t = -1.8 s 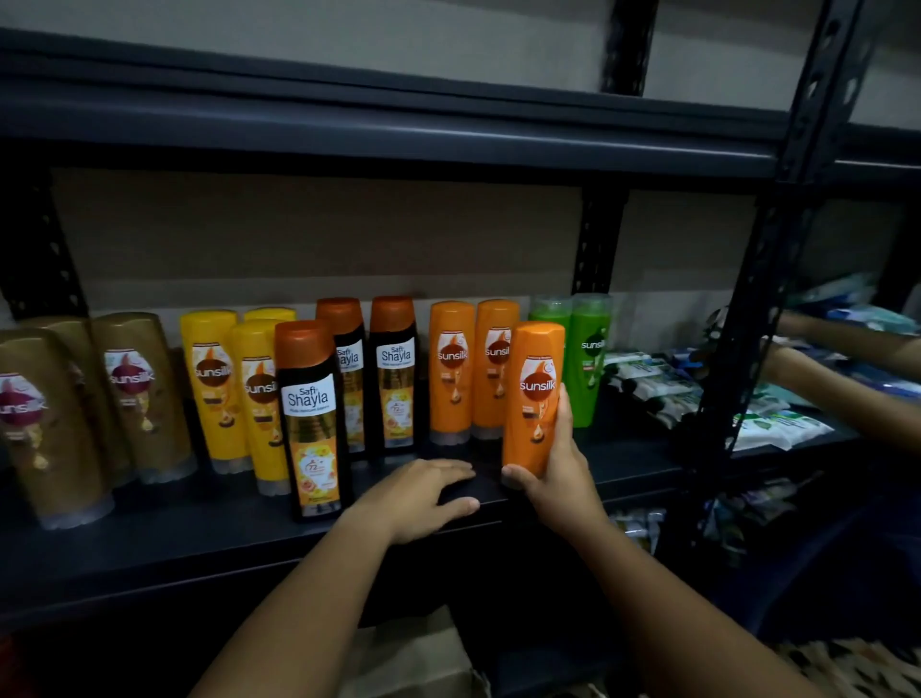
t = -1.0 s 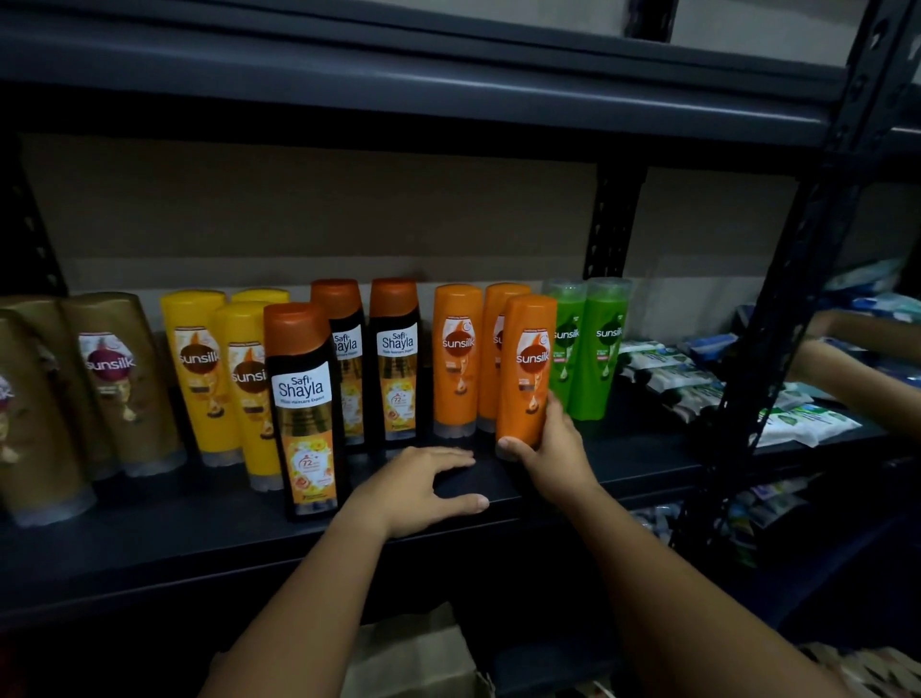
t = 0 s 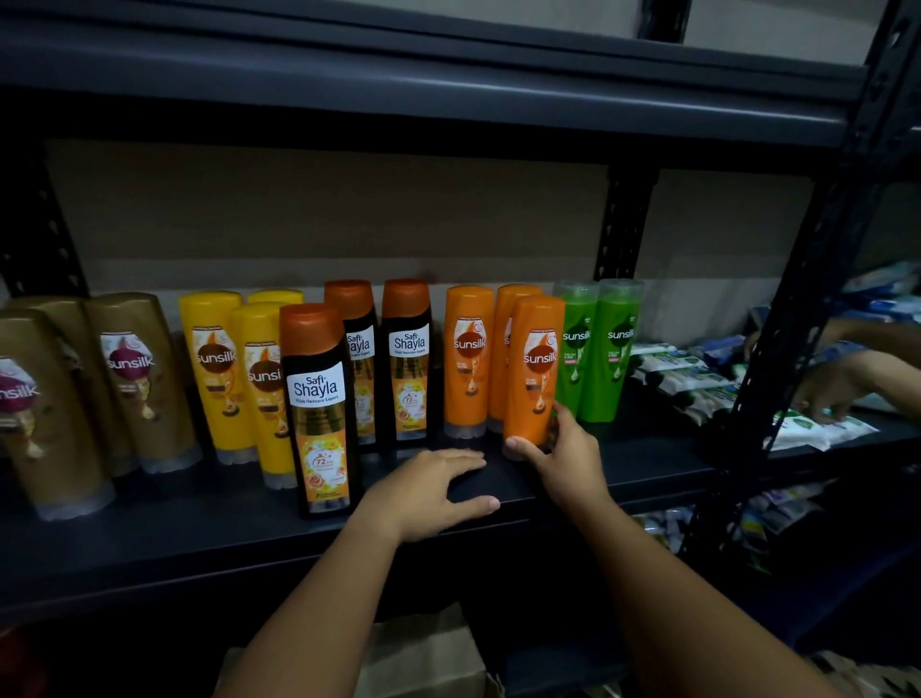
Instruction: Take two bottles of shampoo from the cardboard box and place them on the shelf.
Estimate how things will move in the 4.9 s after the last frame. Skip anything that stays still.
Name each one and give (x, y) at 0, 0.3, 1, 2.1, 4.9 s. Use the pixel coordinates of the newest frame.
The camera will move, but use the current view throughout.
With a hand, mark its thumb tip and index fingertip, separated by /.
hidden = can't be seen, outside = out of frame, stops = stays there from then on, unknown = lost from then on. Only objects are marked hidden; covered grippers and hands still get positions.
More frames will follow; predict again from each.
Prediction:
black Safi Shayla bottle with orange cap: (319, 409) (319, 409) (332, 402) (420, 380) hidden
left hand: (499, 498)/(488, 451) (444, 542)/(450, 525) (224, 545)/(228, 501) (375, 526)/(385, 473) unknown
right hand: (507, 440)/(547, 399) (512, 457)/(538, 444) (292, 478)/(371, 410) (381, 452)/(441, 399) unknown

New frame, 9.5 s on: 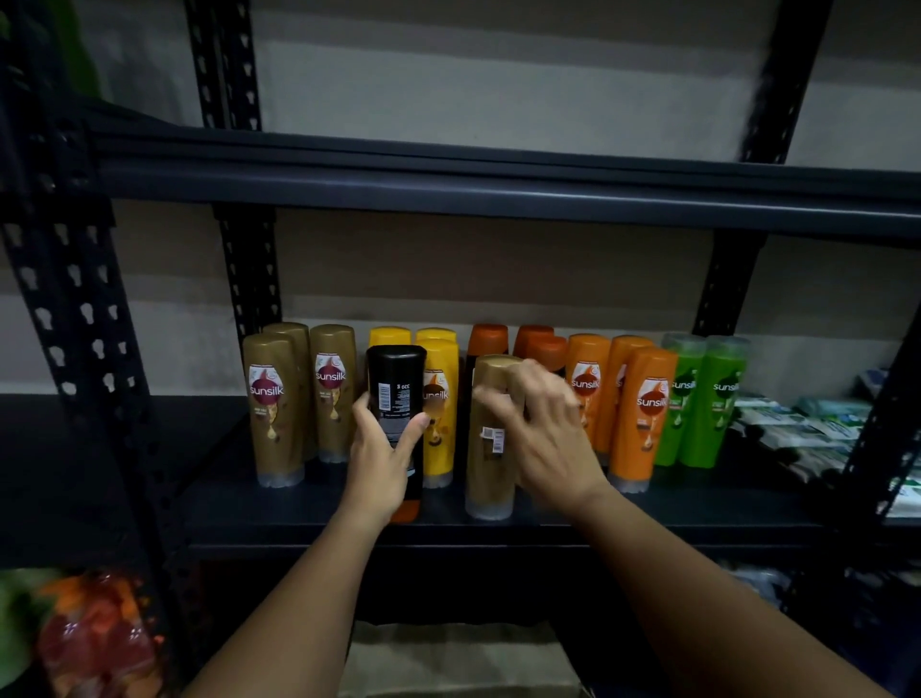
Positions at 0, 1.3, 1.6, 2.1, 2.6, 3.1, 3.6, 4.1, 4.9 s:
black Safi Shayla bottle with orange cap: (397, 423) (405, 425) (404, 426) (405, 428) (404, 428) (388, 421) (395, 427) (394, 428) (485, 423)
gold Sunsilk bottle: (494, 438) (490, 438) (490, 437) (498, 434) (501, 435) (501, 435) (502, 434) (501, 434) (565, 435)
left hand: (424, 415)/(377, 385) (425, 437)/(385, 380) (445, 436)/(375, 373) (440, 440)/(374, 375) (369, 441)/(434, 434) (363, 454)/(382, 387) (433, 448)/(375, 401) (428, 475)/(386, 431) (517, 483)/(470, 441)
right hand: (511, 438)/(484, 381) (471, 447)/(524, 364) (459, 445)/(530, 365) (465, 443)/(535, 385) (466, 444)/(530, 395) (467, 444)/(530, 394) (466, 444)/(529, 393) (477, 491)/(520, 446) (542, 489)/(581, 446)

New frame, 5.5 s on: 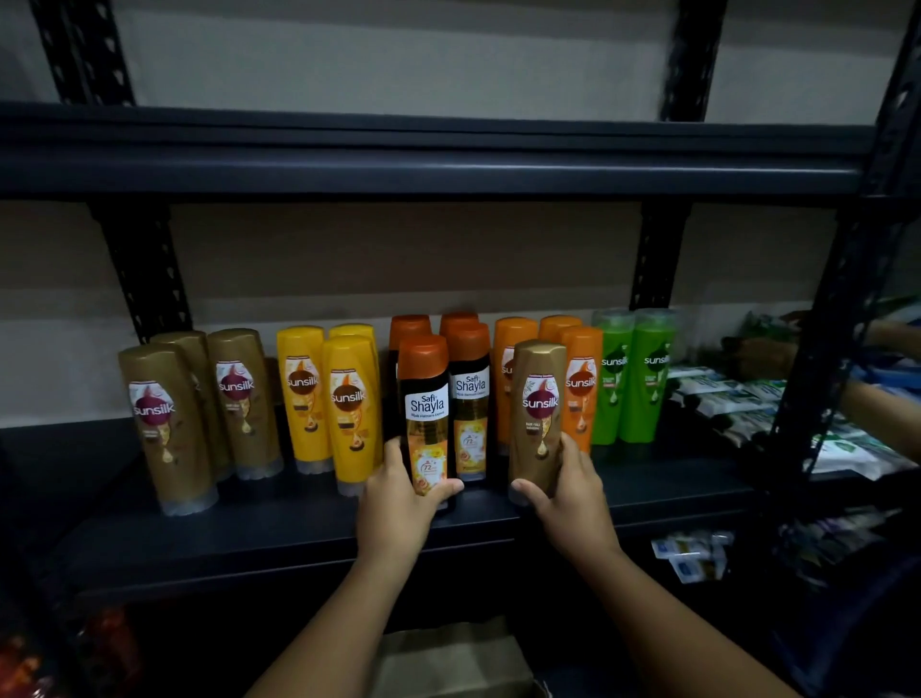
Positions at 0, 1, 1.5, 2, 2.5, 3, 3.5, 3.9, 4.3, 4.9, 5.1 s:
black Safi Shayla bottle with orange cap: (426, 420) (455, 423) (418, 413) stops
gold Sunsilk bottle: (537, 420) (572, 421) (572, 421) (572, 421) (572, 421) (572, 421) (572, 421) (572, 421) (575, 416) (519, 425) (446, 432)
left hand: (463, 480)/(410, 442) (383, 543)/(377, 500) (370, 546)/(372, 511) (370, 545)/(370, 506) (369, 546)/(368, 507) (368, 545)/(370, 507) (369, 544)/(370, 507) (369, 544)/(370, 507) (368, 545)/(371, 507) (313, 556)/(324, 518) (275, 563)/(286, 524)
right hand: (517, 477)/(557, 430) (436, 487)/(477, 433) (402, 476)/(446, 446) (388, 473)/(447, 435) (391, 469)/(446, 435) (436, 444)/(478, 431) (452, 447)/(492, 408) (455, 448)/(495, 407) (547, 441)/(602, 425) (498, 470)/(548, 429) (424, 483)/(476, 435)

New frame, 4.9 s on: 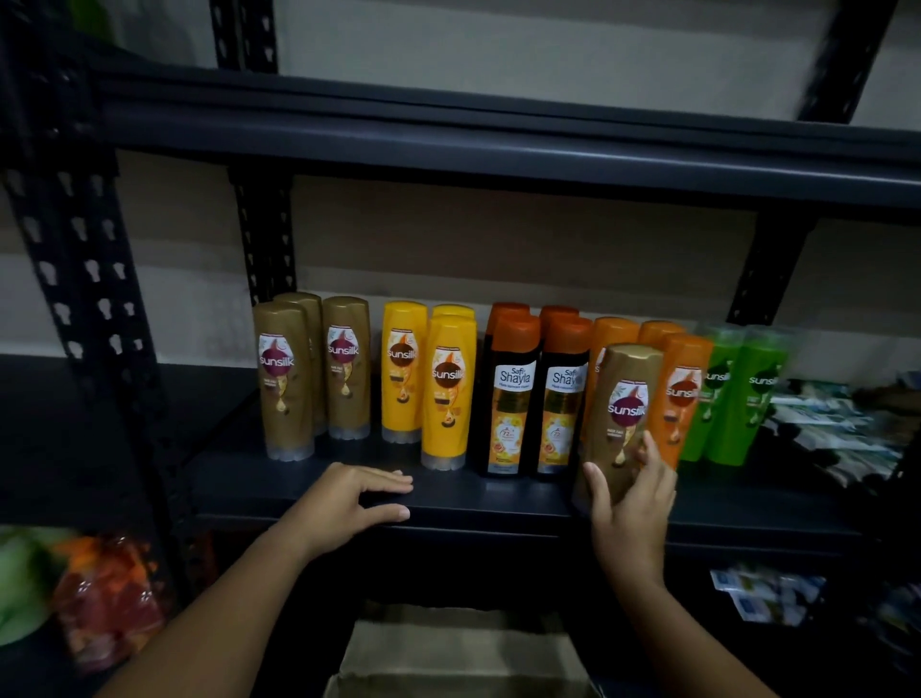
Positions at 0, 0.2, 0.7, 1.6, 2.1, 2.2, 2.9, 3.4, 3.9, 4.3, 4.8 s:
gold Sunsilk bottle: (617, 426) (545, 422) (398, 406) (355, 383) (354, 382) (355, 382) (356, 382) (358, 383) (361, 382) (341, 390) (341, 390)
left hand: (405, 518)/(416, 484) (370, 517)/(381, 484) (296, 511)/(307, 481) (289, 511)/(297, 481) (289, 511)/(297, 481) (289, 511)/(297, 481) (290, 510)/(298, 480) (290, 510)/(297, 480) (289, 511)/(297, 481) (315, 489)/(313, 483) (429, 490)/(431, 482)
right hand: (591, 467)/(647, 435) (517, 467)/(573, 429) (365, 452)/(423, 415) (323, 430)/(376, 391) (320, 427)/(374, 391) (320, 427)/(374, 390) (319, 426)/(373, 389) (321, 425)/(373, 388) (320, 425)/(372, 389) (357, 443)/(383, 403) (481, 448)/(530, 425)

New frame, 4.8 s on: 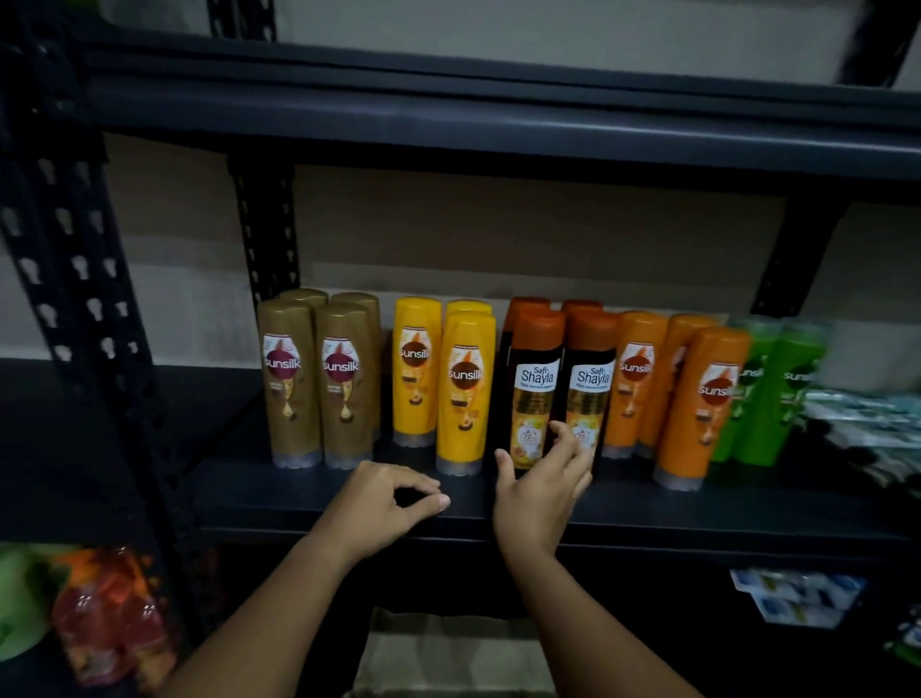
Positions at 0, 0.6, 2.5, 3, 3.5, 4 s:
left hand: (446, 499)/(447, 490) (444, 501)/(447, 492) outside unknown
right hand: (499, 452)/(551, 427) (501, 450)/(548, 426) outside outside outside outside/(564, 656)

